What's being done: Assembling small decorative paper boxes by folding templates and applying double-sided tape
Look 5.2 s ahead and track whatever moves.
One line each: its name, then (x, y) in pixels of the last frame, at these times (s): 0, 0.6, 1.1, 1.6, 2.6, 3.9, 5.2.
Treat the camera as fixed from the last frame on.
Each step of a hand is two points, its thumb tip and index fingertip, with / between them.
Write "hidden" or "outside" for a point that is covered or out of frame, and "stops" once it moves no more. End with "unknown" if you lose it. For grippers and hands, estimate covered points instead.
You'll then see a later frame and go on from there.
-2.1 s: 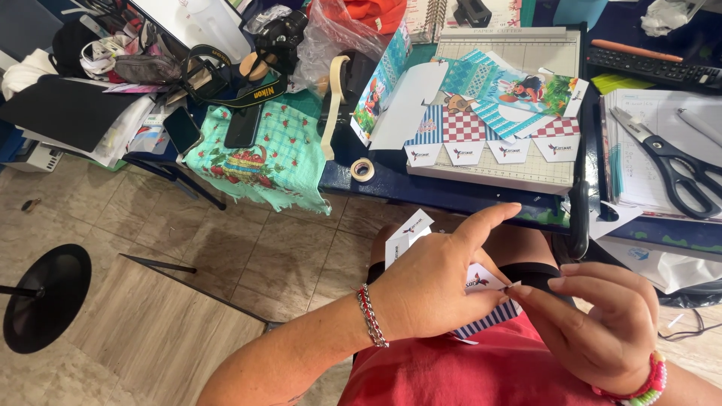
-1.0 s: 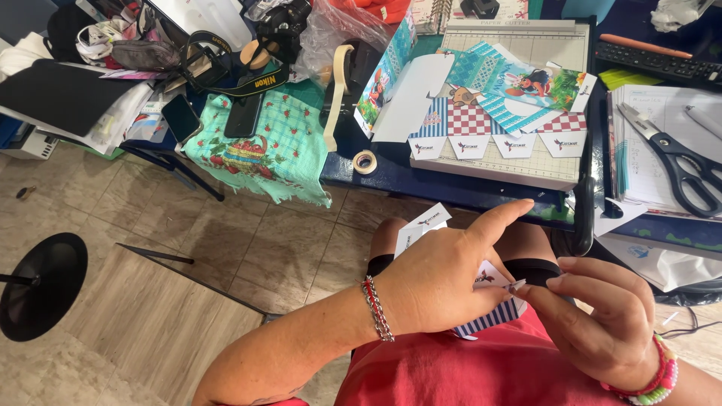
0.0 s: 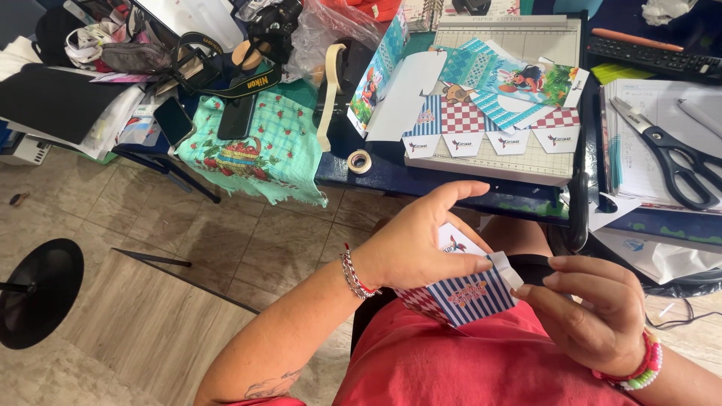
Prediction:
blue-striped and red-checkered paper box: (460, 286) (461, 286) (448, 274) (433, 235) (467, 279) (482, 298) (483, 277)
white tape backing strip: (508, 274) (507, 271) (532, 285) hidden hidden hidden hidden
left hand: (486, 270)/(490, 189) (483, 265)/(488, 193) (460, 243)/(462, 178) (426, 211)/(413, 150) (434, 311)/(427, 254) (447, 292)/(442, 236) (417, 263)/(399, 226)
right hand: (526, 287)/(525, 290) (521, 299)/(524, 295) (572, 295)/(568, 303) (668, 238)/(647, 237) (512, 265)/(522, 246) (536, 268)/(538, 268) (546, 318)/(518, 311)

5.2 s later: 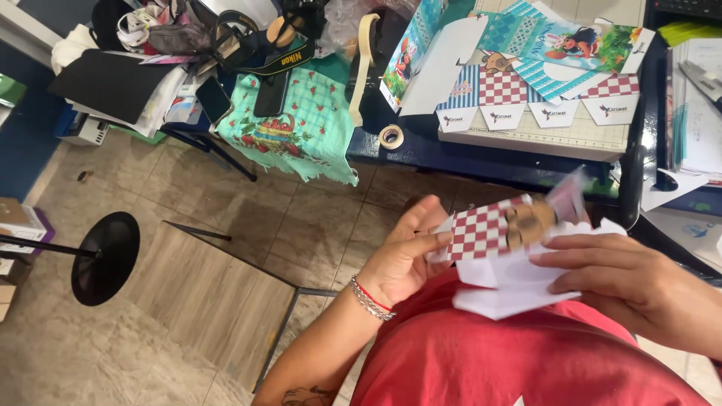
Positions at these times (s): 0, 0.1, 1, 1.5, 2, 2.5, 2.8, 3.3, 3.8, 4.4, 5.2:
blue-striped and red-checkered paper box: (513, 250) (519, 253) (534, 277) (545, 278) (545, 274) (543, 274) (544, 276) (568, 267) (546, 268) (524, 217) (526, 203)
left hand: (444, 235)/(427, 199) (447, 241)/(448, 213) (467, 257)/(553, 236) (506, 305)/(534, 232) (516, 302)/(533, 235) (517, 303)/(528, 235) (496, 264)/(522, 199) (486, 250)/(501, 196) (499, 269)/(516, 241) (487, 253)/(489, 213) (492, 255)/(479, 218)
right hand: (579, 293)/(549, 285) (591, 296)/(559, 287) (588, 245)/(558, 251) (576, 257)/(553, 239) (566, 261)/(549, 228) (565, 260)/(549, 229) (577, 251)/(555, 234) (570, 216)/(547, 199) (534, 236)/(514, 229) (585, 230)/(586, 218) (561, 262)/(593, 221)

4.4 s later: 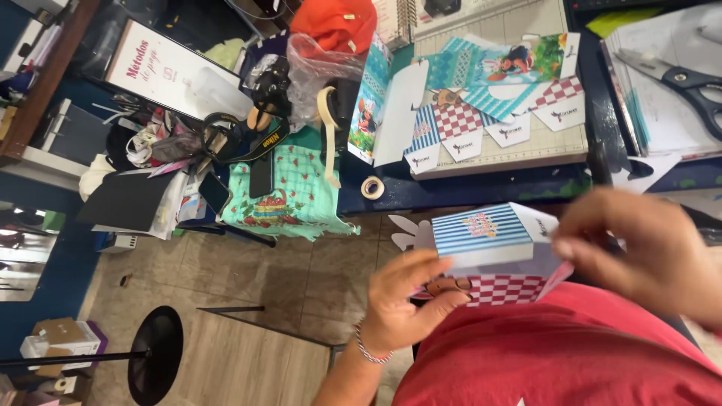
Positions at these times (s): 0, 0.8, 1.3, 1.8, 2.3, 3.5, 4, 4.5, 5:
blue-striped and red-checkered paper box: (491, 254) (498, 233) (507, 238) (502, 234) (495, 242) (500, 238) (501, 237) (500, 235) (496, 231)
left hand: (467, 297)/(454, 260) (479, 293)/(452, 264) (473, 287)/(468, 270) (465, 286)/(464, 275) (469, 291)/(469, 280) (462, 281)/(463, 275) (463, 281)/(463, 276) (462, 279)/(460, 273) (458, 273)/(456, 267)
right hand: (553, 252)/(552, 239) (555, 280)/(572, 232) (558, 272)/(590, 245) (565, 269)/(611, 218) (558, 314)/(501, 211) (531, 281)/(517, 238) (528, 278)/(520, 236) (527, 274)/(517, 232) (521, 268)/(517, 219)

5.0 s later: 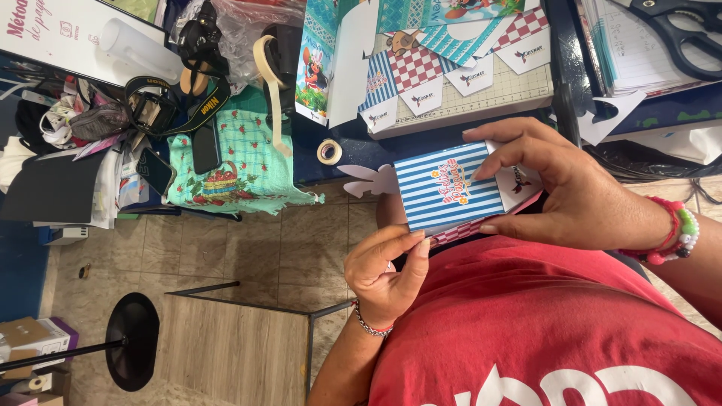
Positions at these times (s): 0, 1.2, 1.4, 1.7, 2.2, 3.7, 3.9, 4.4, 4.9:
blue-striped and red-checkered paper box: (460, 192) (460, 178) (460, 179) (461, 179) (463, 181) (473, 187) (471, 188) (472, 193) (476, 191)
left hand: (423, 241)/(420, 235) (419, 221)/(416, 214) (416, 219)/(415, 213) (415, 220)/(414, 213) (423, 222)/(418, 217) (436, 227)/(427, 225) (436, 229)/(426, 226) (437, 233)/(414, 235) (438, 233)/(400, 220)
right hand: (489, 229)/(482, 177) (490, 210)/(482, 158) (489, 210)/(482, 159) (489, 213)/(482, 161) (493, 220)/(487, 165) (498, 231)/(500, 180) (497, 232)/(499, 182) (500, 236)/(502, 186) (506, 235)/(507, 184)

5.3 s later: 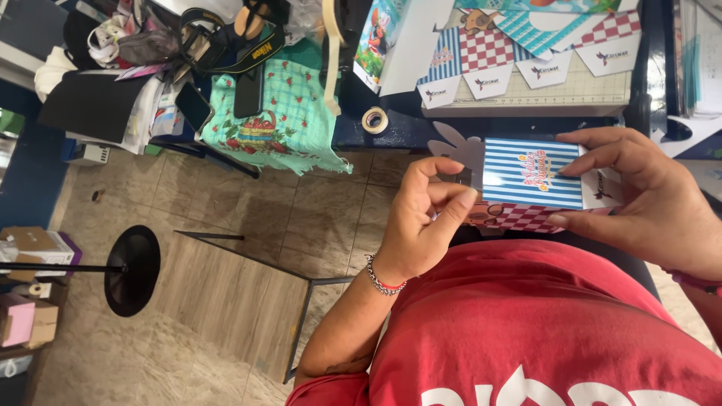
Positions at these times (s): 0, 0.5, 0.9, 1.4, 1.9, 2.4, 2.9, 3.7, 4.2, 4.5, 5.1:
blue-striped and red-checkered paper box: (535, 183) (538, 192) (550, 197) (549, 203) (543, 176) (518, 224) (509, 209) (516, 209) stops
left hand: (471, 199)/(457, 174) (516, 217)/(487, 142) (516, 221)/(507, 149) (505, 224)/(508, 171) (469, 208)/(470, 161) (502, 268)/(475, 186) (490, 246)/(476, 197) (497, 246)/(494, 212) (502, 243)/(510, 218) (500, 246)/(512, 220) (497, 251)/(505, 218)
right hand: (559, 225)/(572, 175) (555, 225)/(570, 178) (548, 225)/(580, 178) (581, 239)/(600, 183) (557, 250)/(608, 120) (541, 262)/(557, 168) (549, 277)/(549, 215) (534, 234)/(536, 215) (554, 219)/(539, 203) (565, 216)/(536, 194) (578, 202)/(552, 172)

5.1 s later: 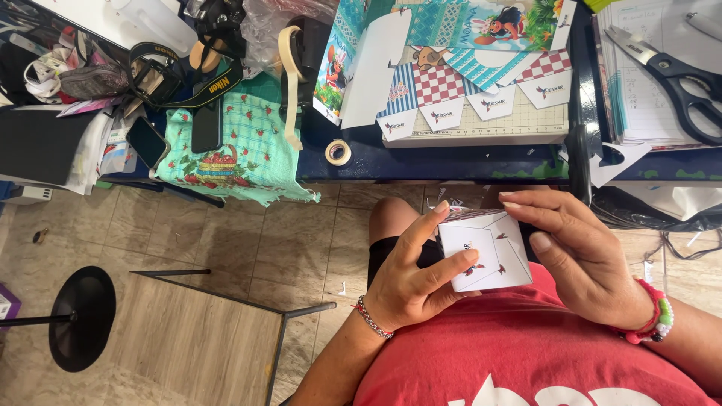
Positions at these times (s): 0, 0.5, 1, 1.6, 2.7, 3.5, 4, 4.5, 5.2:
blue-striped and red-checkered paper box: (484, 249) (478, 245) (470, 255) (486, 268) (477, 245) (480, 244) (482, 246) (479, 248) (479, 235)
left hand: (467, 288)/(472, 256) (467, 285)/(466, 247) (457, 290)/(433, 248) (463, 303)/(455, 262) (469, 277)/(469, 265) (462, 287)/(464, 257) (465, 284)/(476, 265) (458, 284)/(457, 255) (438, 272)/(441, 223)
right hand: (539, 238)/(511, 209) (503, 286)/(506, 208) (513, 313)/(482, 224) (531, 259)/(525, 254) (510, 262)/(493, 223) (493, 298)/(482, 230) (490, 298)/(484, 233) (488, 305)/(490, 245) (473, 285)/(496, 247)

